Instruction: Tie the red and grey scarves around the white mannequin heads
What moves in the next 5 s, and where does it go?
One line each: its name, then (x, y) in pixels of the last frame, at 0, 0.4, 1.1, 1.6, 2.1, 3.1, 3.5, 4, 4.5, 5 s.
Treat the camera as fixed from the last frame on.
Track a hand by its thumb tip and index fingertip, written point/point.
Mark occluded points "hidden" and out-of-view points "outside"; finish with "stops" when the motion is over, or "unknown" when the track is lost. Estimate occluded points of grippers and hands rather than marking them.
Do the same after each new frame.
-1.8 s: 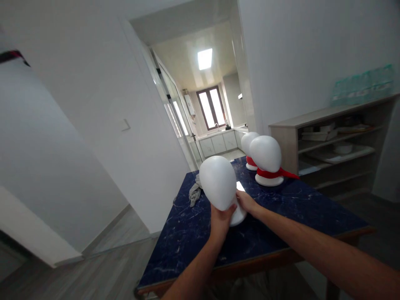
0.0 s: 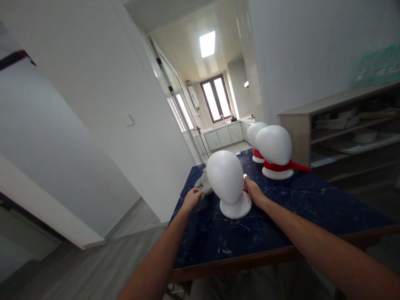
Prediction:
grey scarf: (203, 184) (195, 206) (195, 236) (195, 234) (190, 238) (176, 244) (203, 219) (318, 217) (276, 202) (278, 228)
left hand: (202, 194)/(202, 194) (168, 207)/(172, 204) (215, 297)/(201, 263) (200, 283)/(202, 276) (178, 253)/(181, 244) (178, 250)/(192, 241) (152, 183)/(154, 195) (153, 147)/(161, 141) (184, 149)/(191, 146) (198, 199)/(201, 199)
right hand: (244, 176)/(236, 181) (269, 171)/(262, 174) (214, 272)/(211, 273) (214, 267)/(200, 265) (191, 234)/(193, 236) unknown

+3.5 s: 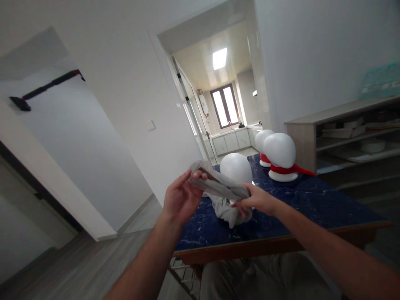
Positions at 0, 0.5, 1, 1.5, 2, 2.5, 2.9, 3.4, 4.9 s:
grey scarf: (225, 196) (307, 198) (280, 197) (282, 220) (285, 222) (289, 221) (297, 215) (293, 218) (291, 216)
left hand: (190, 170)/(193, 177) (185, 147)/(192, 142) (202, 150)/(208, 148) (211, 194)/(214, 193) (240, 215)/(245, 203) (244, 207)/(250, 203) (244, 209)/(248, 204) (244, 207)/(247, 205) (245, 204)/(244, 199)
right hand: (236, 207)/(231, 201) (280, 147)/(284, 159) (254, 146)/(255, 150) (254, 183)/(255, 184) (251, 184)/(254, 187) (253, 188)/(252, 189) (253, 201)/(256, 198) (248, 204)/(244, 200) (248, 201)/(250, 197)

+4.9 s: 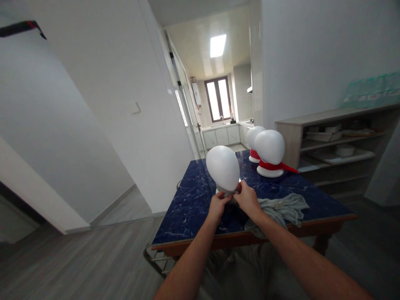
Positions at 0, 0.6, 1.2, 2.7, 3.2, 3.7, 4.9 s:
grey scarf: (275, 210) (267, 204) (265, 207) (240, 210) (246, 209) (248, 202) (287, 189)
left hand: (233, 197)/(232, 192) (230, 194)/(227, 193) (226, 192)/(226, 192) (227, 193)/(228, 192) (227, 192)/(228, 192) (226, 191)/(228, 192) (236, 203)/(217, 179)
right hand: (236, 195)/(238, 191) (240, 189)/(236, 191) (230, 203)/(231, 204) (235, 197)/(235, 197) (253, 206)/(243, 199) (256, 194)/(256, 195) (284, 188)/(286, 189)

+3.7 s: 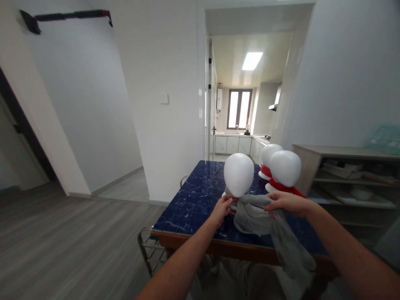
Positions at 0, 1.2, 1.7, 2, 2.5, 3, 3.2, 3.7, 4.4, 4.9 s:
white mannequin head: (239, 179) (239, 180) (239, 181) (238, 180) (263, 187) (262, 185) (262, 185) (260, 185) (291, 192) (315, 197)
grey scarf: (259, 214) (299, 213) (271, 208) (286, 209) (296, 211) (297, 212) stops
left hand: (234, 198)/(234, 199) (239, 213)/(226, 184) (239, 213)/(225, 184) (238, 212)/(228, 185) (238, 209)/(237, 190) (240, 219)/(247, 201) (240, 218)/(246, 198) (240, 217)/(245, 198) (240, 215)/(241, 196) (240, 213)/(240, 197)
right hand: (266, 209)/(265, 211) (293, 211)/(295, 213) (275, 206)/(273, 201) (233, 196)/(238, 185) (257, 203)/(267, 193) unknown

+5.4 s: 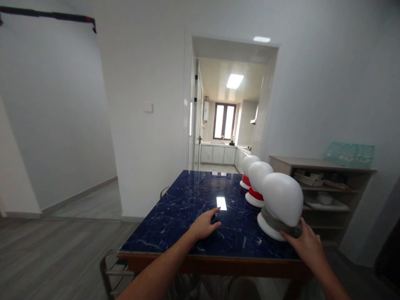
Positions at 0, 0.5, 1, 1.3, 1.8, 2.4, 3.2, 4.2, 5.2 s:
white mannequin head: (281, 204) (281, 205) (281, 205) (281, 205) (281, 205) (281, 205) (281, 205) (278, 204) (211, 191)
left hand: (220, 224)/(221, 208) (219, 224)/(222, 214) (200, 212)/(199, 204) stops
right hand: (287, 232)/(301, 223) (225, 230)/(230, 215) (221, 222)/(226, 209) stops

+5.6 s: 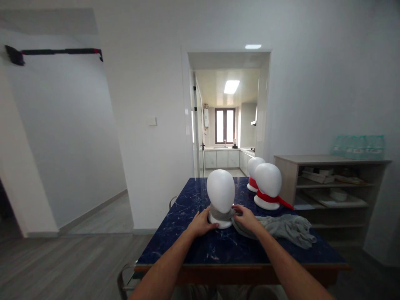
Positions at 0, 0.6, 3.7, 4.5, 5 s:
white mannequin head: (221, 196) (221, 195) (193, 177) (187, 174) (189, 174)
grey scarf: (278, 227) (274, 227) (235, 243) stops
left hand: (218, 226)/(214, 206) (221, 225)/(216, 208) (196, 191)/(189, 184) (192, 187)/(185, 185) (196, 191)/(194, 191)
right hand: (231, 207)/(231, 203) (240, 222)/(244, 225) (263, 207)/(265, 216) (258, 209)/(262, 217) (263, 178)/(276, 167)

